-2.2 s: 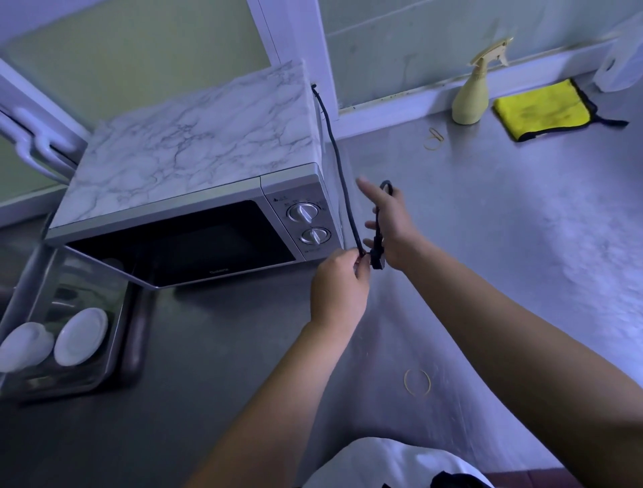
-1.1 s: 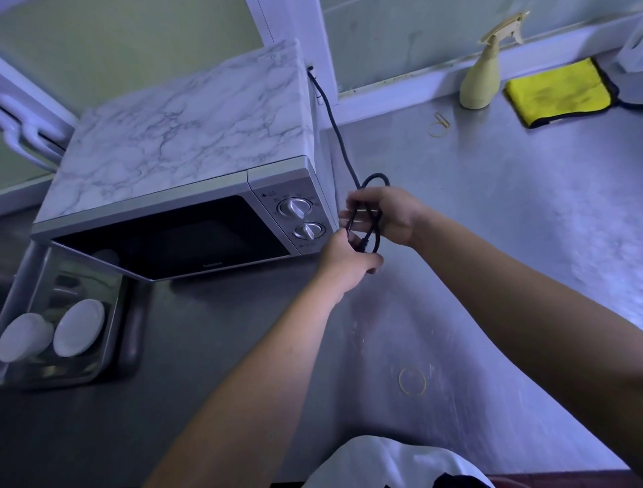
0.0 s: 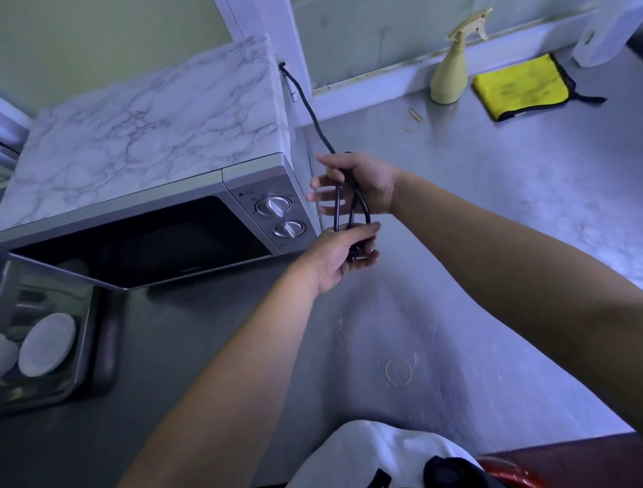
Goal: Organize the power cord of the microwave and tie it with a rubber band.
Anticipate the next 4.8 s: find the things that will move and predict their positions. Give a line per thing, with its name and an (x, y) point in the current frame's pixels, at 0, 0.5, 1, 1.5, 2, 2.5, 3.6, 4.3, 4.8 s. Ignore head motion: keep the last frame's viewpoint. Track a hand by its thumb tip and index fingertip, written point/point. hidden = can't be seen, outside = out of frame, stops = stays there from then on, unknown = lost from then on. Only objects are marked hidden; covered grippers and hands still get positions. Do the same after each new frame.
black microwave power cord: (351, 206) (328, 236) (323, 233) (324, 231) (324, 232) (323, 230) (319, 235) (318, 235) (314, 231)
yellow rubber band: (399, 372) (391, 357) (390, 348) (388, 337) (434, 250) (489, 318) (488, 379) (426, 293) hidden
left hand: (378, 228)/(374, 237) (354, 259)/(348, 268) (346, 262)/(340, 268) (344, 261)/(338, 265) (344, 262)/(341, 269) (345, 263)/(339, 267) (338, 266)/(331, 272) (335, 268)/(330, 275) (319, 266)/(315, 266)
right hand: (315, 161)/(338, 180) (392, 364)/(381, 343) (398, 337)/(398, 334) (389, 320)/(377, 324) (426, 236)/(425, 249) (486, 299)/(483, 306) (486, 353)/(501, 361) (430, 308)/(399, 288) (290, 253)/(298, 266)

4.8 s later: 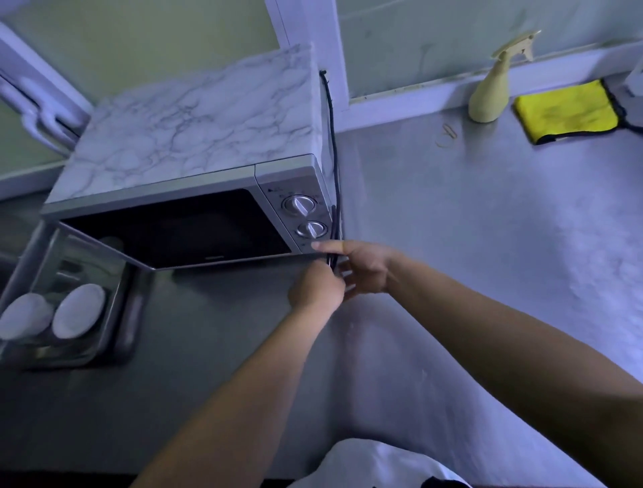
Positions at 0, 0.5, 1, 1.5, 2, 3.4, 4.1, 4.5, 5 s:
black microwave power cord: (335, 233) (357, 238) (355, 227) (361, 233) (376, 234) (362, 236) (368, 236) (379, 229) (365, 246)
yellow rubber band: hidden hidden hidden (357, 266) (342, 258) (371, 255) (372, 258) (391, 261) (367, 251)
left hand: (336, 268)/(332, 268) (354, 278)/(354, 263) (342, 259)/(347, 259) (343, 303)/(344, 307) (316, 261)/(335, 240) (377, 240)/(363, 242) (380, 245)/(369, 257) (392, 232)/(393, 251) (371, 258)/(374, 271)
right hand: (310, 251)/(316, 266) (334, 246)/(335, 256) (330, 237)/(326, 247) (346, 237)/(360, 252) (363, 249)/(377, 255) (384, 283)/(382, 265) (377, 288)/(382, 294) (395, 290)/(412, 301) (410, 279)/(416, 287)

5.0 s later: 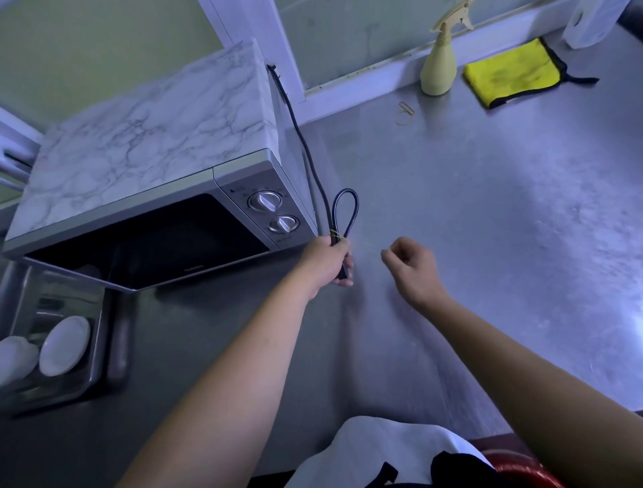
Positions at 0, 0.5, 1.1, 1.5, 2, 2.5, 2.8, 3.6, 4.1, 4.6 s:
black microwave power cord: (337, 231) (331, 232) (327, 229) (329, 229) (329, 224) (341, 226) (342, 229) (356, 222) (347, 221) (333, 228)
yellow rubber band: (340, 236) (345, 241) (332, 230) (333, 228) (352, 240) (342, 231) (343, 236) (356, 222) (348, 220) (333, 228)
left hand: (345, 242)/(349, 254) (337, 242)/(343, 251) (330, 240)/(333, 252) (327, 239)/(330, 247) (333, 239)/(329, 235) (338, 259)/(336, 251) (344, 260)/(349, 261) (316, 230)/(326, 225) (340, 222)/(350, 226) (305, 249)/(303, 239)
right hand: (385, 256)/(392, 263) (369, 239)/(359, 233) (371, 208)/(372, 191) (370, 229)/(369, 229) (326, 238)/(320, 258) (324, 233)/(323, 253) (327, 244)/(329, 253) (349, 253)/(349, 259) (337, 244)/(328, 264) (335, 233)/(338, 232)

